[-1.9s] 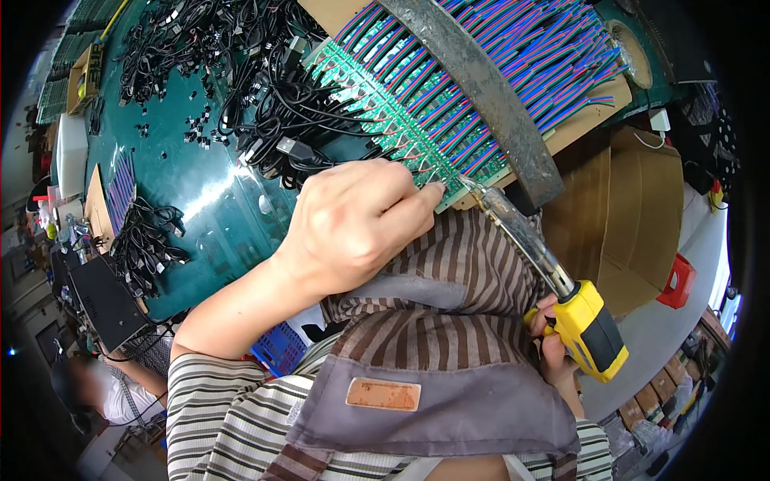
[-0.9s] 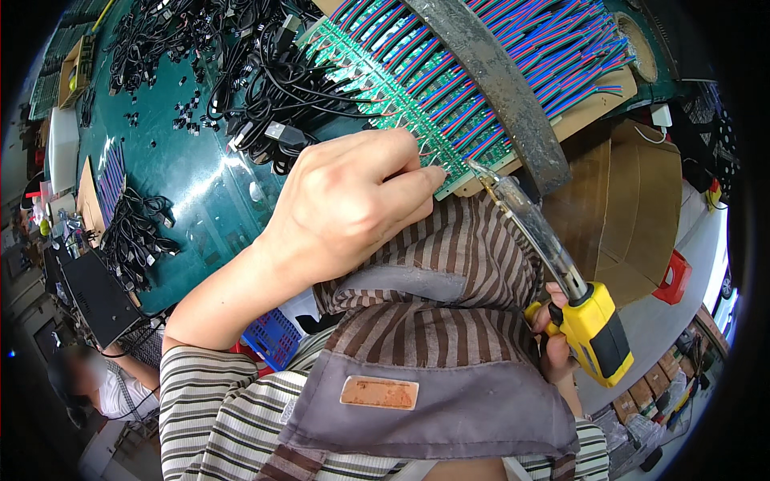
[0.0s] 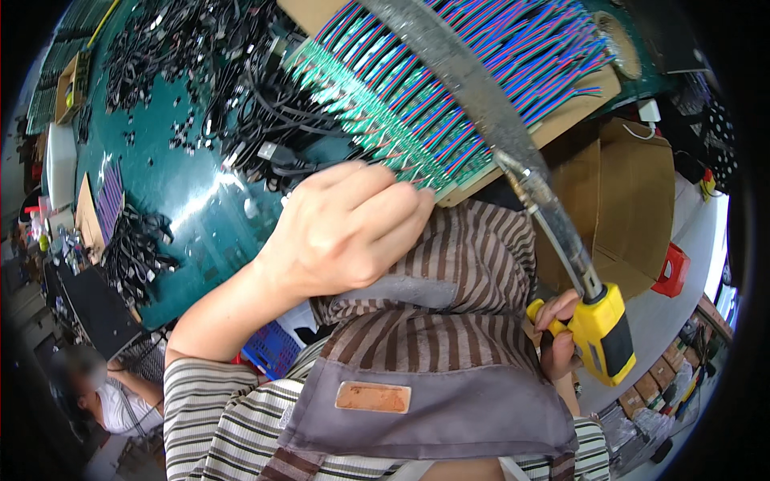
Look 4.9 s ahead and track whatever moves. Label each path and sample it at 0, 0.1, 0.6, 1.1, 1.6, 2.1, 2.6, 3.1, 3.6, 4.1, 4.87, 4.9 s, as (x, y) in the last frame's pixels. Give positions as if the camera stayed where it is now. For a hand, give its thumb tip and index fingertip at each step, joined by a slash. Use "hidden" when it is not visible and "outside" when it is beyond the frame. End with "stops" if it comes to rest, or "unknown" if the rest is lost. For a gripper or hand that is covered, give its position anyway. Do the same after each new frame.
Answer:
yellow soldering gun: (596, 307) (619, 284) (673, 161) (500, 95) (632, 100) (627, 87) (538, 108) (525, 100) (641, 109) (609, 111) (532, 155) (531, 155)
green circuit board strip with USB cables and colored wires: (367, 123) (367, 123) (367, 123) (377, 130) (244, 144) (112, 238) stops
long dark metal bar: (463, 75) (463, 75) (463, 75) (463, 75) (503, 33) (504, 28) (429, 52) stops
tiny black three-pin component: hidden hidden hidden hidden hidden hidden hidden (188, 132) (259, 91) (344, 60) (335, 65) (335, 65)
left hand: (401, 225)/(421, 196) (398, 227)/(420, 198) (363, 207)/(383, 189) (321, 85)/(288, 75) (124, 153)/(127, 158) (92, 252)/(79, 256) (192, 141)/(184, 132) (186, 145)/(184, 134) (244, 103)/(245, 84) (334, 81)/(339, 64) (325, 62)/(332, 73) (325, 61)/(332, 73)
right hand: (559, 337)/(556, 312) (586, 317)/(584, 287) (647, 175)/(651, 159) (495, 161)/(534, 110) (546, 137)/(592, 113) (552, 120)/(591, 97) (486, 150)/(537, 112) (471, 158)/(530, 112) (575, 174)/(598, 123) (582, 212)/(552, 140) (490, 255)/(503, 210) (490, 253)/(503, 205)

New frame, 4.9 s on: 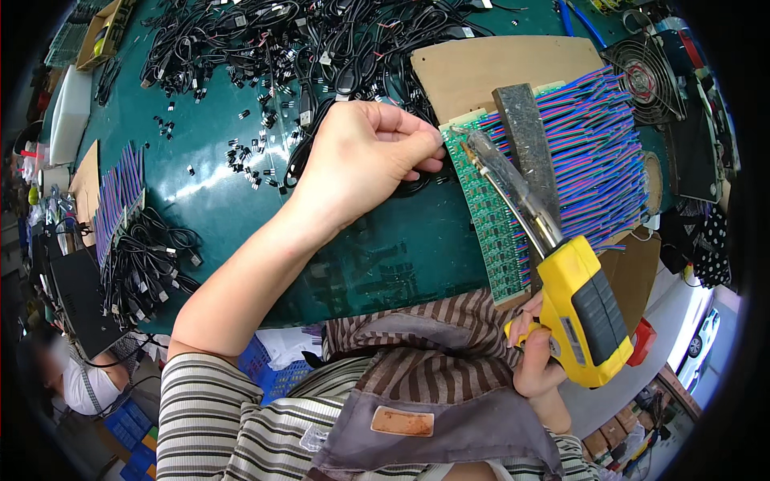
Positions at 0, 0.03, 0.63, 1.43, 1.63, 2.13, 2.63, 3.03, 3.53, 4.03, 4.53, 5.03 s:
yellow soldering gun: (568, 267) (567, 267) (570, 269) (594, 271) (592, 271) (589, 268) (586, 273) (581, 273) (576, 271) (591, 277) (592, 279) (583, 274)
tiny black three-pin component: hidden hidden hidden hidden hidden (333, 133) (443, 141) stops
left hand: (438, 135)/(433, 142) (438, 134)/(433, 142) (442, 126)/(434, 136) (370, 132)/(363, 125) (263, 141)/(254, 134) (320, 139)/(320, 131) (436, 139)/(436, 144) (442, 138)/(435, 142) (447, 136)/(435, 148) (448, 136)/(437, 146) (281, 133)/(272, 123) (251, 129)/(246, 125)
right hand: (519, 335)/(533, 300) (520, 334)/(535, 296) (522, 332)/(539, 298) (559, 335)/(555, 280) (557, 333)/(553, 278) (562, 332)/(548, 278) (561, 344)/(547, 288) (551, 343)/(546, 300) (534, 334)/(550, 292) (564, 338)/(550, 301) (554, 339)/(552, 290) (553, 337)/(549, 300)

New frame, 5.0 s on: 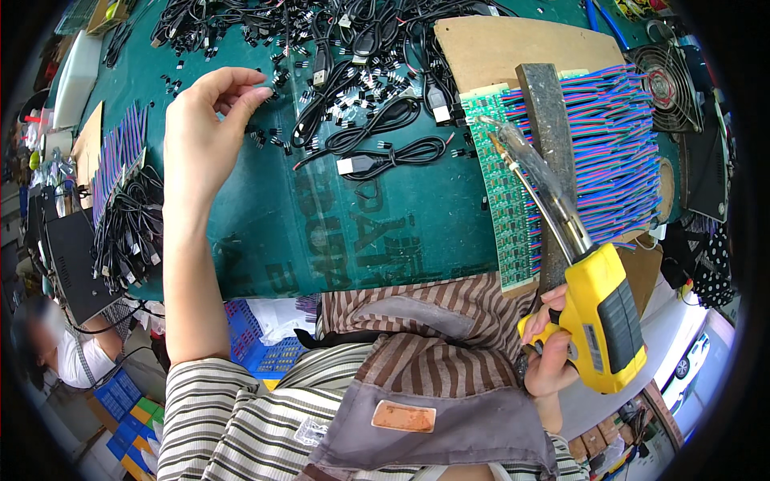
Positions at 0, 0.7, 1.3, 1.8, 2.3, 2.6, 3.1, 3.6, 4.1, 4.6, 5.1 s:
yellow soldering gun: (594, 274) (655, 323) (662, 315) (601, 282) (598, 277) (601, 279) (596, 280) (590, 286) (599, 281) (611, 286) (624, 287)
tiny black three-pin component: (269, 87) (457, 142) (464, 148) (467, 152) (466, 133) (468, 135) (470, 133) (470, 135) (470, 132) (470, 133) hidden
left hand: (261, 92)/(256, 89) (443, 148)/(454, 129) (452, 156)/(460, 140) (453, 156)/(444, 150) (444, 135)/(442, 136) (452, 137)/(449, 139) (451, 135)/(444, 139) (453, 135)/(445, 145) (453, 135)/(443, 143) (454, 134)/(444, 142) (416, 133)/(408, 123)
right hand: (559, 336)/(557, 298) (618, 362)/(617, 317) (626, 346)/(631, 294) (562, 345)/(567, 285) (566, 342)/(558, 304) (570, 338)/(559, 298) (556, 348)/(567, 294) (552, 345)/(559, 305) (562, 339)/(563, 300) (571, 339)/(566, 305) (589, 342)/(587, 288)

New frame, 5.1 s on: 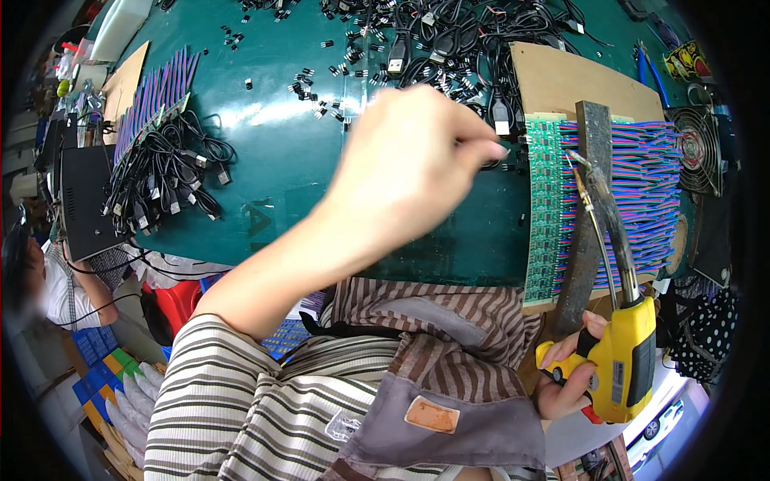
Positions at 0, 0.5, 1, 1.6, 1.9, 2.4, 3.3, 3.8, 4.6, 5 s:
yellow soldering gun: (630, 322) (618, 321) (612, 320) (600, 316) (599, 315) (613, 331) (609, 321) stops
tiny black three-pin component: hidden (361, 75) (519, 167) (522, 165) (523, 166) (525, 166) hidden hidden hidden hidden
tiny black three-pin component: hidden hidden hidden hidden hidden hidden (339, 125) (365, 129) (549, 195) (522, 186)
left hand: (477, 141)/(470, 131) (351, 78)/(346, 71) (518, 167)/(511, 168) (522, 165)/(510, 170) (523, 164)/(511, 171) (525, 163)/(513, 170) (327, 124)/(316, 111) (357, 130)/(347, 120) (529, 202)/(545, 192) (508, 189)/(514, 176)
right hand: (592, 367)/(596, 318) (577, 366)/(578, 317) (571, 369)/(576, 319) (562, 367)/(562, 331) (561, 363)/(564, 331) (573, 374)/(568, 335) (572, 370)/(571, 328) (570, 369)/(569, 327) (579, 366)/(572, 325) (569, 370)/(571, 325)

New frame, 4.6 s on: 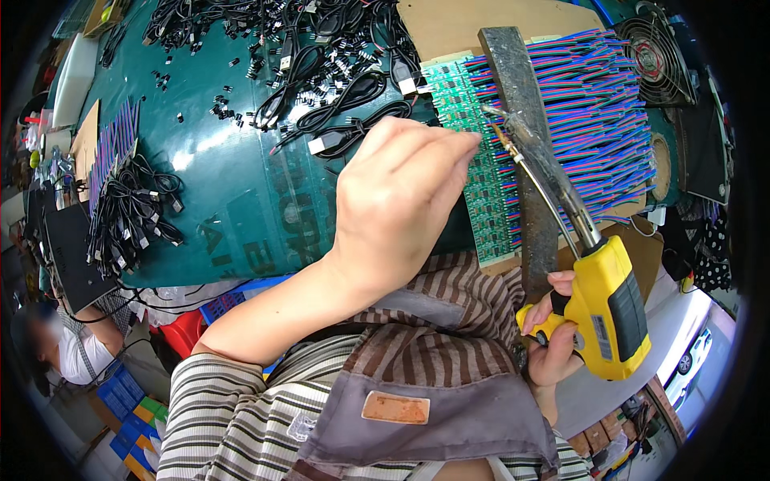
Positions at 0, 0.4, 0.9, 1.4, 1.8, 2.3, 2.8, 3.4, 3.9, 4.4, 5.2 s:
yellow soldering gun: (600, 265) (594, 267) (589, 274) (581, 278) (578, 282) (594, 274) (582, 262) (580, 268) (589, 272) (681, 325) (666, 287)
tiny black three-pin component: (479, 141) (449, 139) (442, 139) (447, 131) (448, 132) (447, 129) (443, 120) (444, 121) (442, 119) hidden hidden
left hand: (460, 154)/(471, 138) (435, 147)/(435, 131) (433, 133)/(433, 139) (441, 128)/(438, 138) (441, 128)/(438, 140) (438, 131)/(434, 138) (438, 121)/(433, 126) (438, 120)/(435, 126) (437, 120)/(434, 126) (418, 121)/(413, 129) (237, 127)/(226, 119)
right hand: (570, 324)/(557, 280) (557, 332)/(554, 280) (551, 342)/(553, 287) (540, 341)/(546, 291) (540, 340)/(548, 296) (552, 339)/(554, 282) (544, 330)/(547, 286) (536, 328)/(547, 284) (549, 331)/(548, 298) (646, 347)/(652, 301) (632, 324)/(633, 275)

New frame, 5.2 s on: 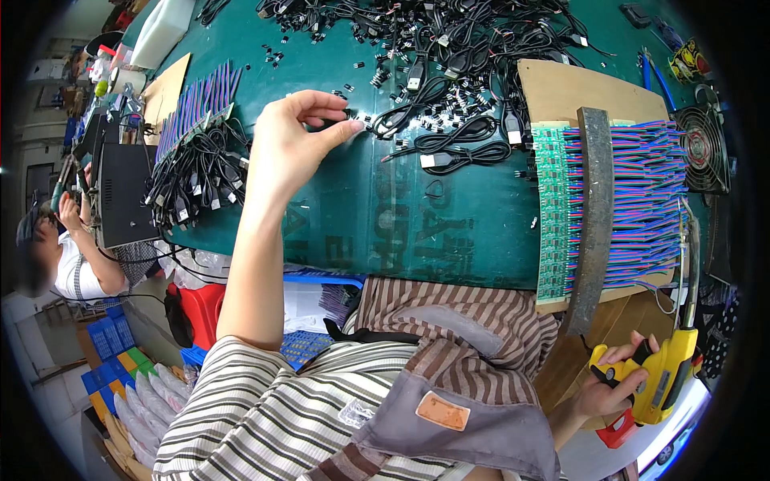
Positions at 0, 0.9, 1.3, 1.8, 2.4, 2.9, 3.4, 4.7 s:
yellow soldering gun: (677, 349) (650, 348) (624, 343) (601, 342) (597, 352) (615, 344) (615, 344) (605, 341)
tiny black three-pin component: (357, 119) (567, 206) (540, 200) (543, 198) (542, 198) (541, 199) hidden hidden
tiny black three-pin component: hidden hidden hidden hidden hidden hidden (374, 107) (543, 217)
left hand: (353, 123)/(341, 112) (546, 200)/(562, 192) (533, 199)/(528, 197) (533, 200)/(527, 199) (535, 198)/(529, 198) (530, 202)/(525, 198) (366, 108)/(355, 98) (538, 213)/(536, 209)
right hand: (645, 378)/(652, 336) (611, 392)/(616, 335) (585, 381)/(592, 332) (567, 372)/(562, 359) (559, 380)/(555, 366) (578, 379)/(587, 338) (577, 383)/(586, 340) (567, 382)/(582, 342)

